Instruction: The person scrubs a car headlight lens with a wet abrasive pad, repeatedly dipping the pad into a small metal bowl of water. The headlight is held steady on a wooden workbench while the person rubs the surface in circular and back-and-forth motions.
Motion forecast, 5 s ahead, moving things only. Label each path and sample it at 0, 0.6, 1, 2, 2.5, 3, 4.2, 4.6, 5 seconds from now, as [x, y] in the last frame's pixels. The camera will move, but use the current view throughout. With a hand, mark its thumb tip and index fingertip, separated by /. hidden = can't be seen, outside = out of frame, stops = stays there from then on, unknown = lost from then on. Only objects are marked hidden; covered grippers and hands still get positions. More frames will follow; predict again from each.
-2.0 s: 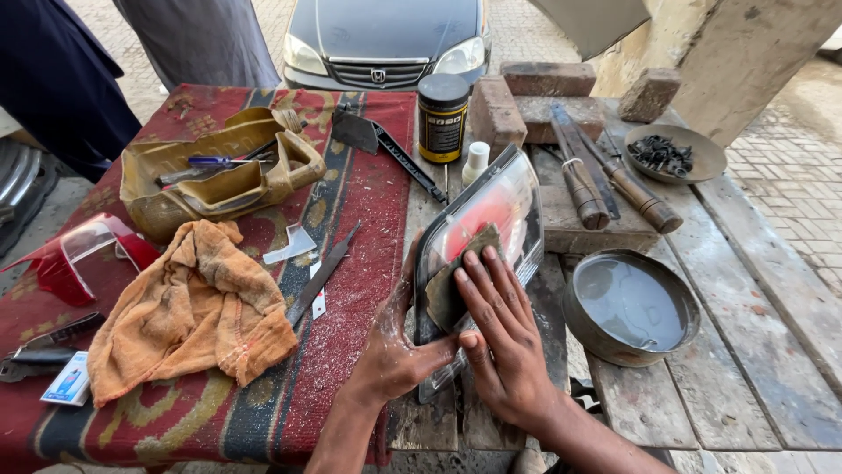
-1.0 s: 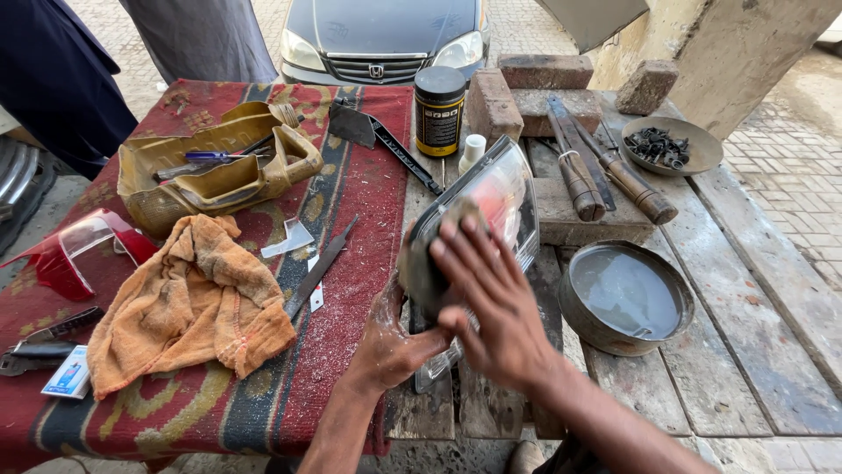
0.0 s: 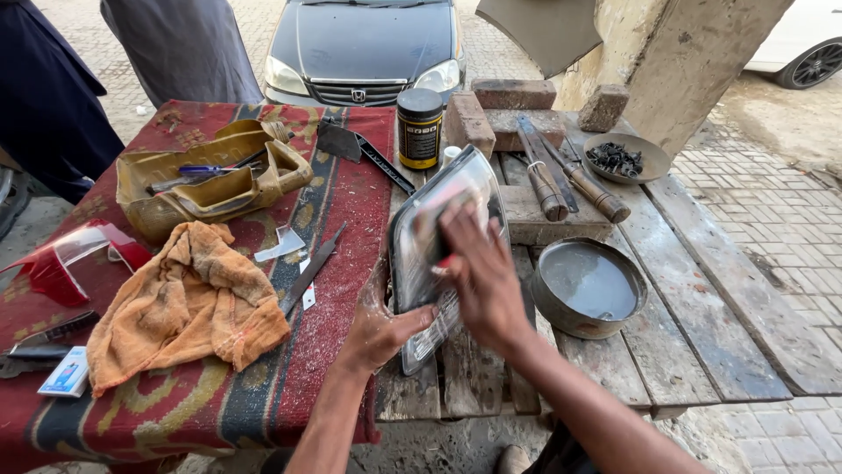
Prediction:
dark abrasive pad: [445, 233] [413, 243] [398, 228] [429, 203] [397, 251] [415, 265] [437, 219] [434, 196] [437, 201]
left hand: [440, 317]/[423, 246] [444, 323]/[432, 280] [449, 318]/[430, 267] [445, 316]/[422, 254] [452, 325]/[439, 294] [447, 310]/[434, 259] [437, 337]/[418, 285] [446, 325]/[422, 261] [440, 323]/[422, 261]
right hand: [451, 271]/[440, 217] [423, 269]/[417, 220] [417, 259]/[402, 207] [431, 235]/[425, 185] [414, 286]/[397, 234] [416, 311]/[408, 246] [437, 256]/[425, 207] [437, 234]/[432, 190] [441, 230]/[437, 185]

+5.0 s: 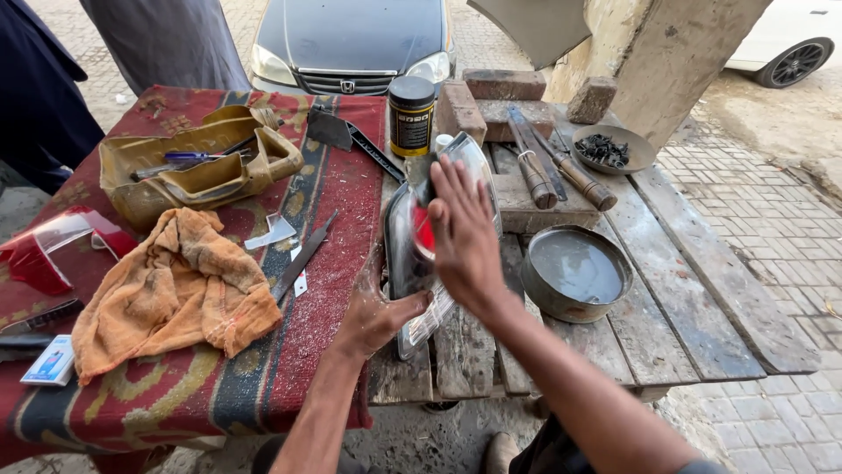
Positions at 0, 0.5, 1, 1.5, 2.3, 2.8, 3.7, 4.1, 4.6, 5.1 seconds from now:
dark abrasive pad: [433, 182] [389, 260] [434, 195] [418, 238] [391, 253] [428, 176] [400, 248] [414, 236] [387, 215] [388, 265]
left hand: [436, 303]/[418, 243] [419, 309]/[404, 248] [448, 309]/[426, 251] [430, 293]/[414, 231] [411, 281]/[409, 234] [436, 299]/[421, 242] [438, 308]/[424, 243] [444, 298]/[425, 241] [446, 306]/[432, 248] [443, 294]/[432, 250]
right hand: [437, 210]/[432, 166] [390, 311]/[383, 254] [416, 231]/[431, 180] [389, 286]/[411, 217] [383, 313]/[391, 244] [425, 205]/[429, 161] [401, 311]/[399, 243] [404, 295]/[409, 222] [377, 273]/[387, 199] [409, 317]/[387, 256]

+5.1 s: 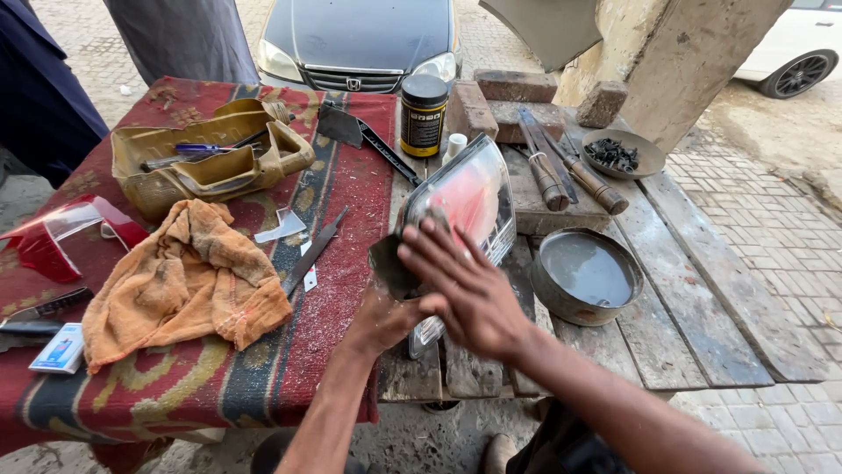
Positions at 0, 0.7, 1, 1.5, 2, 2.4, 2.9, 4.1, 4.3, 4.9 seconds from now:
dark abrasive pad: [400, 259] [424, 219] [417, 244] [436, 205] [437, 203] [445, 178] [409, 240] [441, 210] [438, 227] [400, 234]
left hand: [452, 291]/[443, 246] [461, 303]/[443, 249] [453, 289]/[436, 227] [464, 291]/[445, 218] [463, 299]/[443, 235] [451, 296]/[437, 237] [440, 290]/[434, 233] [456, 302]/[443, 251] [451, 299]/[440, 242] [443, 280]/[436, 238]
right hand: [420, 313]/[398, 251] [415, 289]/[417, 211] [411, 310]/[416, 228] [420, 260]/[432, 184] [420, 260]/[427, 184] [435, 226]/[443, 166] [405, 301]/[408, 230] [432, 244]/[436, 190] [438, 260]/[435, 206] [405, 276]/[400, 221]

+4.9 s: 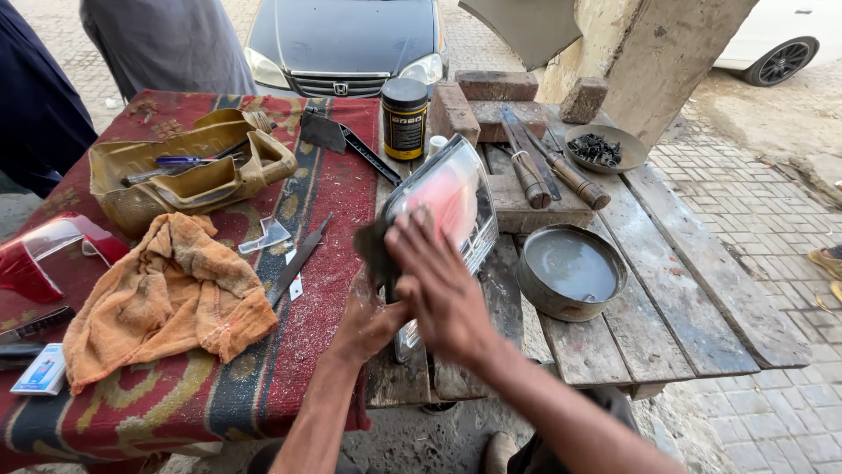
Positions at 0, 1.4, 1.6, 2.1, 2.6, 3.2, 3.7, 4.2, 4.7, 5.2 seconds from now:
dark abrasive pad: [387, 248] [424, 235] stops
left hand: [433, 291]/[425, 249] [359, 278]/[347, 227] [305, 238]/[323, 239] [377, 138]/[382, 156] [437, 141]/[421, 179] [407, 117]/[416, 161] [383, 178]/[428, 199] [382, 189]/[435, 201] [384, 194]/[400, 228] [393, 194]/[399, 223]
right hand: [394, 290]/[387, 234] [467, 290]/[460, 319] [462, 293]/[458, 320] [459, 292]/[457, 324] [448, 301]/[466, 334] [447, 300]/[468, 333] [453, 306]/[471, 338] [457, 312]/[480, 344] [458, 311]/[484, 343] [465, 310]/[473, 288]

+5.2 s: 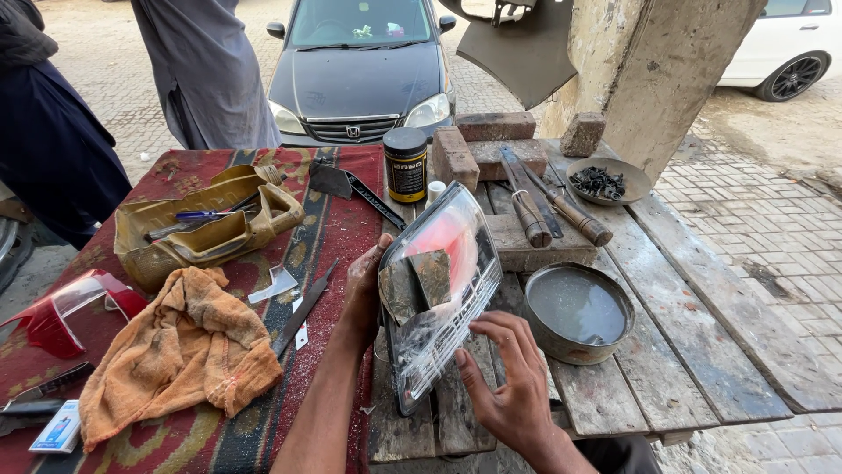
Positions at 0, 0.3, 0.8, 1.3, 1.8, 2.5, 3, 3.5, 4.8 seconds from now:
dark abrasive pad: [416, 283] [416, 283] [416, 249] [420, 236] [408, 265] [434, 250] [432, 238] [395, 272] [433, 276]
left hand: [389, 240]/[398, 267] [388, 240]/[391, 269] [392, 238]/[427, 238] [403, 235]/[428, 240] [400, 238]/[438, 243] [405, 236]/[427, 237] [410, 239]/[429, 231] [418, 246]/[426, 247] [397, 269]/[412, 264]
right hand: [461, 353]/[469, 329] [447, 362]/[465, 304] [401, 298]/[403, 236] [420, 267]/[407, 221] [407, 302]/[393, 254] [418, 294]/[418, 235] [435, 268]/[417, 223] [415, 309]/[380, 268] [417, 331]/[410, 264]

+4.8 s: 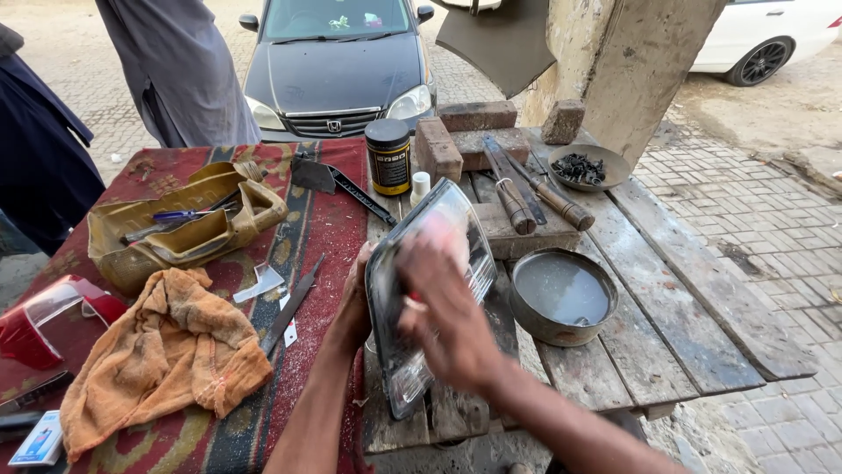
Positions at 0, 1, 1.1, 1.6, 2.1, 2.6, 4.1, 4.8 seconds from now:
dark abrasive pad: [413, 270] [429, 245] [418, 274] [433, 251] [424, 249] [385, 274] [426, 274] [411, 276]
left hand: [380, 264]/[395, 258] [368, 259]/[418, 254] [364, 257]/[414, 254] [409, 247]/[430, 244] [389, 251]/[400, 245] [398, 244]/[408, 235] [352, 251]/[400, 219] [349, 241]/[432, 243]
right hand: [401, 325]/[391, 258] [431, 289]/[422, 227] [406, 336]/[407, 255] [415, 315]/[424, 236] [408, 316]/[405, 235] [401, 311]/[373, 259] [429, 317]/[425, 265] [393, 364]/[390, 275]

